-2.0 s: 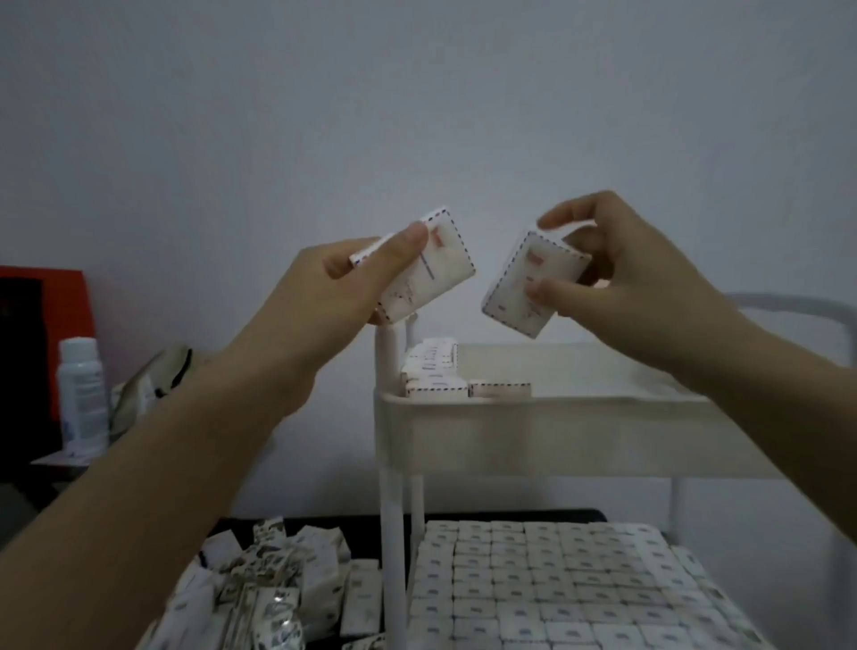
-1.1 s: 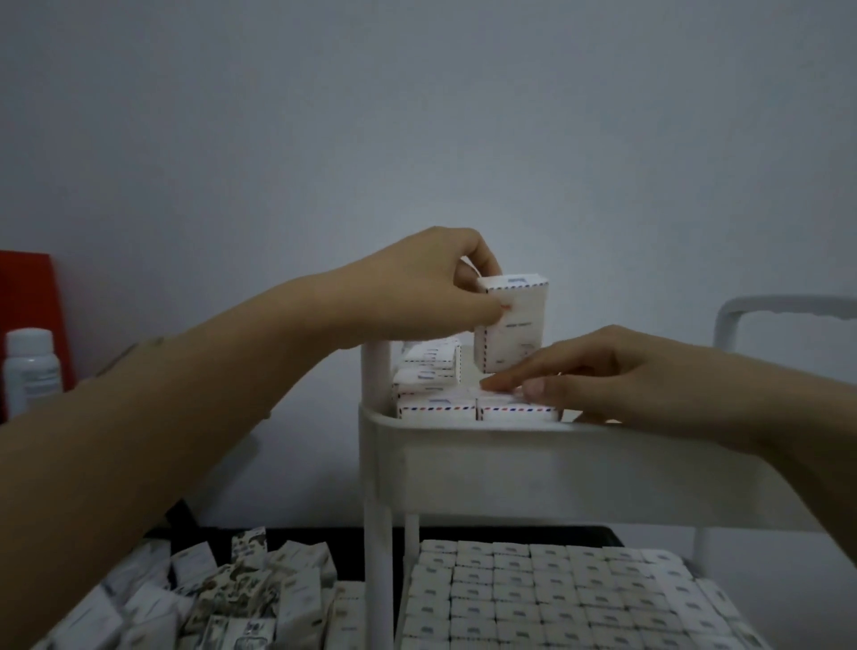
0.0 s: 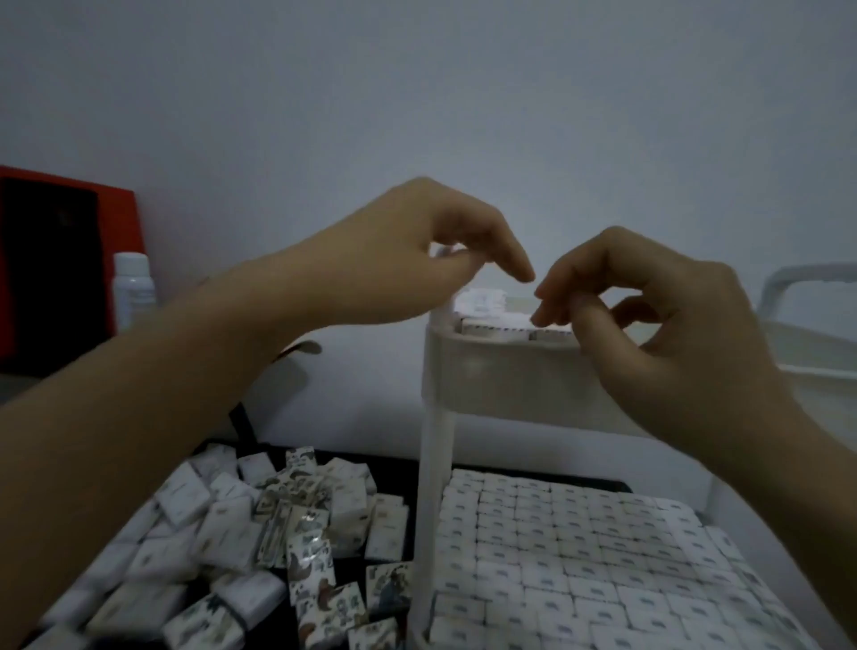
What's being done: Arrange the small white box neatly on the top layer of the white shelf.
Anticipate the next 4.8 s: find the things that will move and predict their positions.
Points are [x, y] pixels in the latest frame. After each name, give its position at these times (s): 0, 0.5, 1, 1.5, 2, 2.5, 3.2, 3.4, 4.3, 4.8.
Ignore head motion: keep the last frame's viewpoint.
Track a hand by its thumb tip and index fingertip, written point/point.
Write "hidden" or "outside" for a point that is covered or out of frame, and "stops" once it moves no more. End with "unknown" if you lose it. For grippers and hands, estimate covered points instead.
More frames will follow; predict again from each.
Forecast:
small white box with striped border: hidden [226, 608] [226, 608] [223, 620] [221, 631] [362, 540] [571, 286] [545, 294] [546, 314] hidden
small white box with striped border: hidden [219, 547] [219, 547] [197, 568] [147, 594] [278, 485] [499, 192] [524, 199] [531, 296] [530, 311]
left hand: [481, 251]/[538, 272] [167, 615]/[204, 626] [228, 559]/[233, 506] [202, 579]/[200, 537] [162, 592]/[170, 542] [254, 469]/[299, 436] [481, 167]/[526, 148] [523, 179]/[540, 129] [533, 304]/[545, 285] [487, 194]/[542, 210]
right hand: [567, 289]/[537, 296] [300, 575]/[262, 565] [259, 608]/[261, 604] [233, 625]/[249, 572] [239, 637]/[235, 570] [383, 515]/[401, 474] [564, 270]/[558, 248] [551, 296]/[536, 274] [552, 298]/[526, 313] [562, 247]/[541, 240]

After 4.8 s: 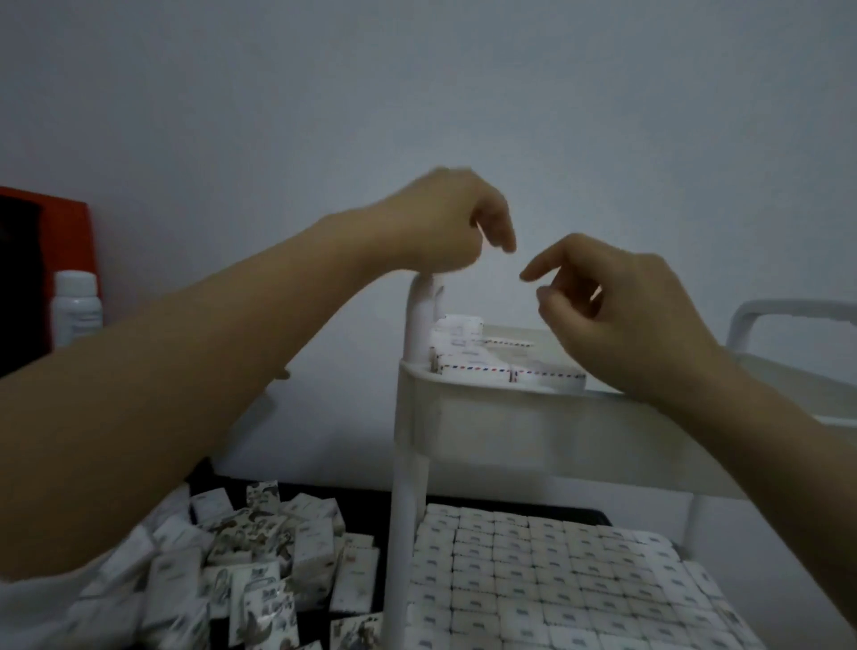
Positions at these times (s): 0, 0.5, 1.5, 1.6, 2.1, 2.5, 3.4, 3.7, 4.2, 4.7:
small white box with striped border: hidden hidden [302, 549] [278, 578] [340, 566] [545, 313] [502, 338] [505, 344] hidden hidden
small white box with striped border: hidden hidden [254, 524] [232, 528] [217, 492] [410, 279] [505, 275] [510, 304] [500, 339] hidden
left hand: [464, 224]/[521, 242] [247, 515]/[276, 517] [268, 543]/[271, 480] [243, 548]/[253, 476] [226, 480]/[257, 419] [398, 262]/[448, 203] [503, 263]/[516, 240] [515, 296]/[524, 268] [494, 323]/[514, 329] [329, 306]/[353, 312]
right hand: [542, 282]/[521, 274] [273, 587]/[253, 555] [291, 567]/[295, 501] [262, 575]/[260, 510] [369, 532]/[316, 484] [556, 296]/[556, 259] [514, 332]/[489, 329] [518, 332]/[499, 340] [543, 326]/[504, 318] [435, 273]/[396, 281]

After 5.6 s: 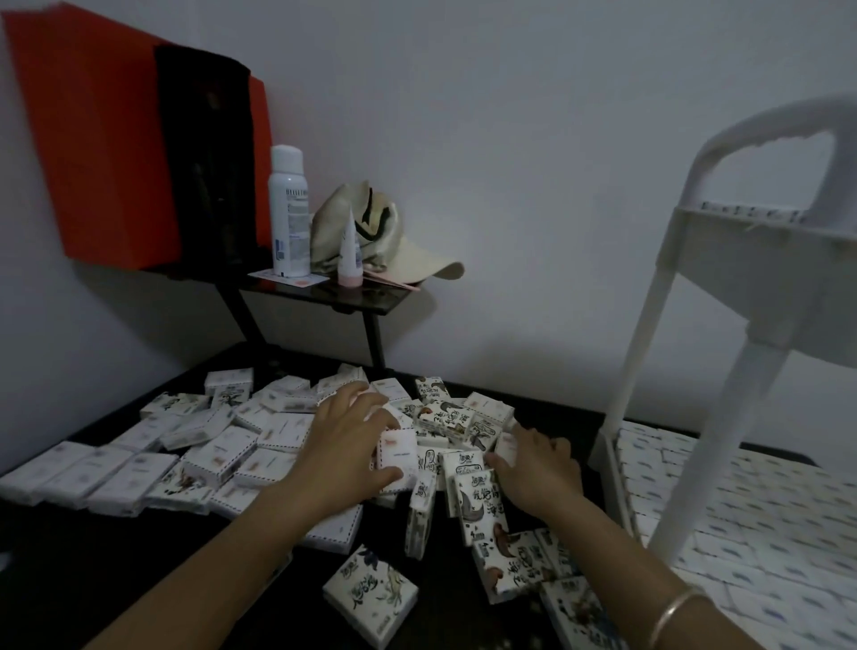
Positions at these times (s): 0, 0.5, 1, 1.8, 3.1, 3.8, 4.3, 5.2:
small white box with striped border: [396, 458] [390, 434] [468, 379] outside [847, 177] [803, 226] hidden hidden
small white box with striped border: [508, 446] [517, 454] [647, 454] outside [816, 223] hidden hidden hidden
left hand: [405, 469]/[399, 420] [396, 436]/[397, 401] [472, 365]/[485, 321] outside [848, 167]/outside [849, 134]/outside [598, 248]/[632, 234] [363, 427]/[356, 373]
right hand: [485, 448]/[516, 420] [482, 451]/[523, 414] [636, 384]/[593, 342] outside outside/[822, 204] outside/[814, 216] outside/[825, 124] [391, 420]/[377, 371]

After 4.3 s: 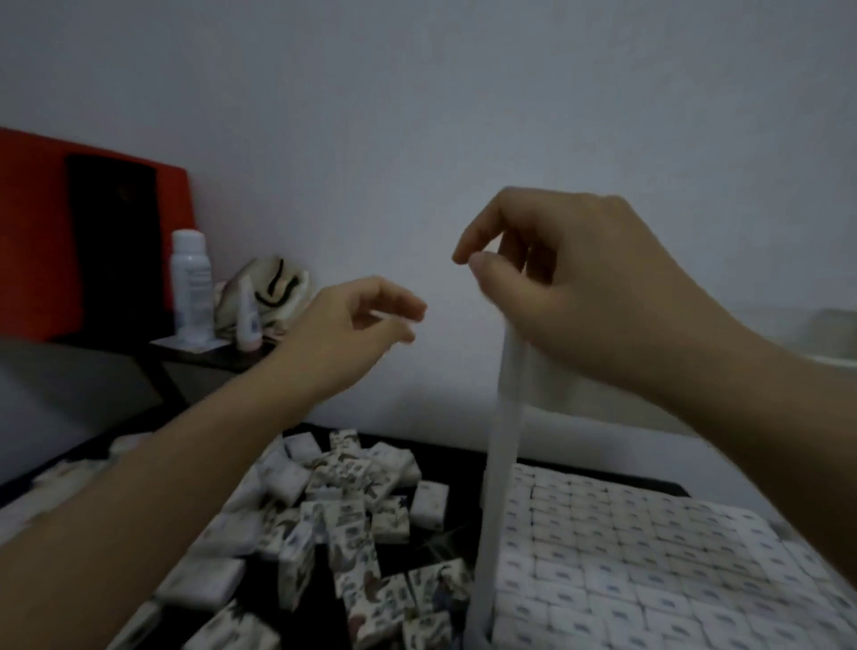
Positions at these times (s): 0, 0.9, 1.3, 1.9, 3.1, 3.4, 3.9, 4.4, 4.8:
small white box with striped border: hidden [288, 470] [278, 465] [449, 409] [594, 280] [589, 290] [592, 291] hidden hidden
small white box with striped border: hidden [246, 476] [224, 457] [417, 249] [600, 235] [605, 248] [595, 263] [584, 281] hidden
left hand: [406, 322]/[424, 312] [256, 482]/[254, 430] [226, 467]/[240, 423] [417, 220]/[449, 179] [602, 228]/[609, 208] [605, 236]/[614, 217] [594, 260]/[599, 245] [613, 208]/[619, 212] [489, 214]/[519, 202]
right hand: [473, 252]/[452, 258] [292, 474]/[283, 426] [269, 467]/[266, 433] [436, 387]/[441, 356] [600, 281]/[589, 267] [609, 289]/[584, 287] [606, 288]/[616, 261] [602, 281]/[597, 276] [585, 205]/[588, 224]

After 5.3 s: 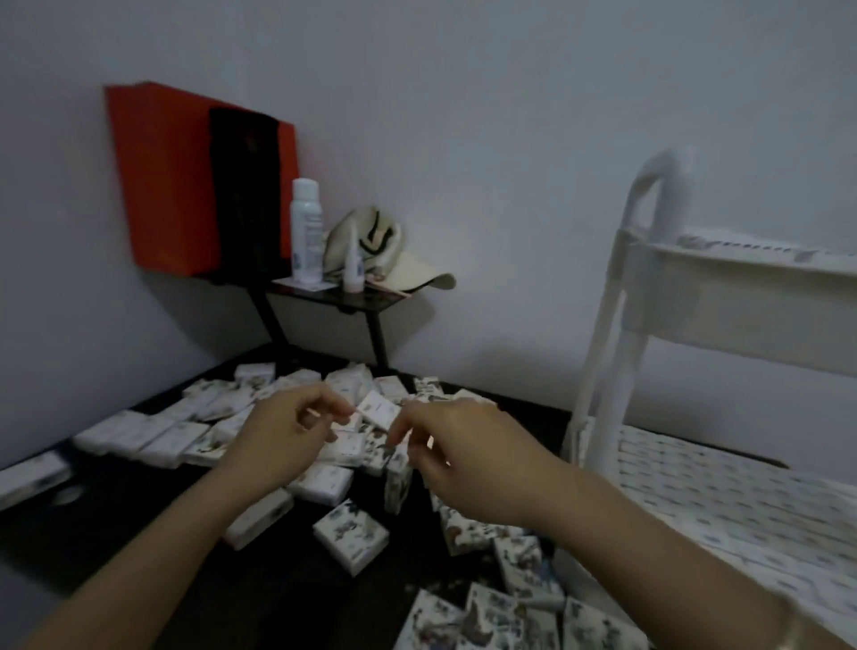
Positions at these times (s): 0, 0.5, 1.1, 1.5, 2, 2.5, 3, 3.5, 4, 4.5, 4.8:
small white box with striped border: [341, 448] [341, 448] [355, 467] [437, 401] outside outside outside stops
small white box with striped border: [258, 517] [261, 509] [265, 509] [369, 413] outside outside outside outside hidden hidden hidden
small white box with striped border: [321, 482] [321, 482] [321, 482] [321, 482] [321, 482] [321, 482] [321, 482] [321, 482] [321, 482] [321, 482] [289, 512]
left hand: [327, 414]/[351, 417] [265, 505]/[254, 455] [272, 520]/[286, 474] [367, 394]/[381, 362] outside outside outside outside [444, 355]/[469, 372] [309, 483]/[320, 478] [301, 490]/[292, 487]
right hand: [407, 437]/[384, 430] [334, 470]/[331, 431] [338, 479]/[333, 427] [419, 386]/[418, 366] outside outside outside outside [520, 393]/[500, 392] [369, 422]/[342, 410] [341, 433]/[345, 414]

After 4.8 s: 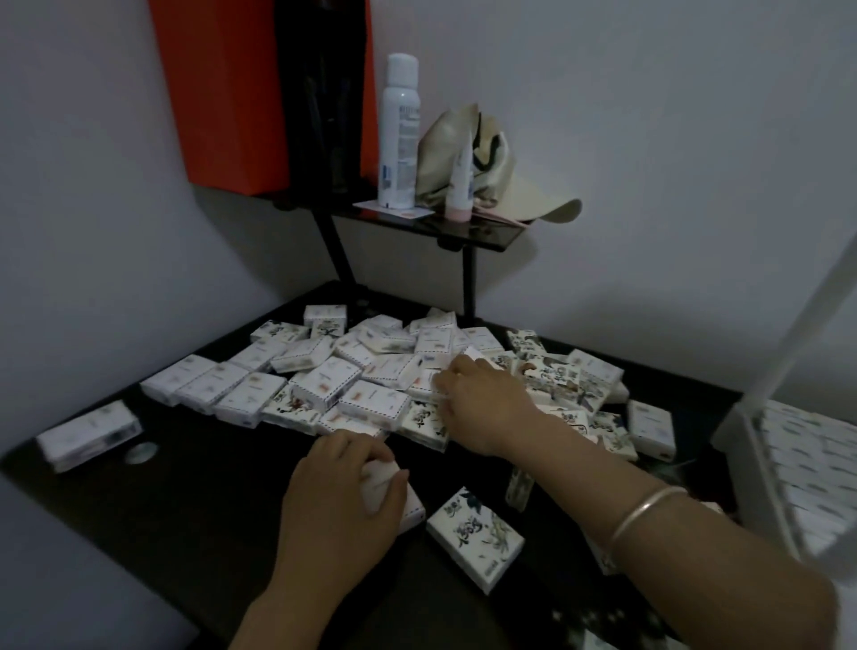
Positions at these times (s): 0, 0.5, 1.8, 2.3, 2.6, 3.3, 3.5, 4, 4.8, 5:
small white box with striped border: [392, 496] [389, 506] hidden hidden outside hidden hidden hidden hidden hidden
small white box with striped border: [427, 385] [447, 408] hidden outside outside hidden hidden hidden hidden hidden
small white box with striped border: [651, 429] [651, 429] [651, 429] [651, 429] [651, 429] [651, 429] [651, 429] [651, 429] [651, 429] [635, 448]
left hand: [407, 473]/[395, 467] [413, 508]/[385, 443] unknown
right hand: [440, 398]/[440, 374] [440, 427]/[438, 361] unknown

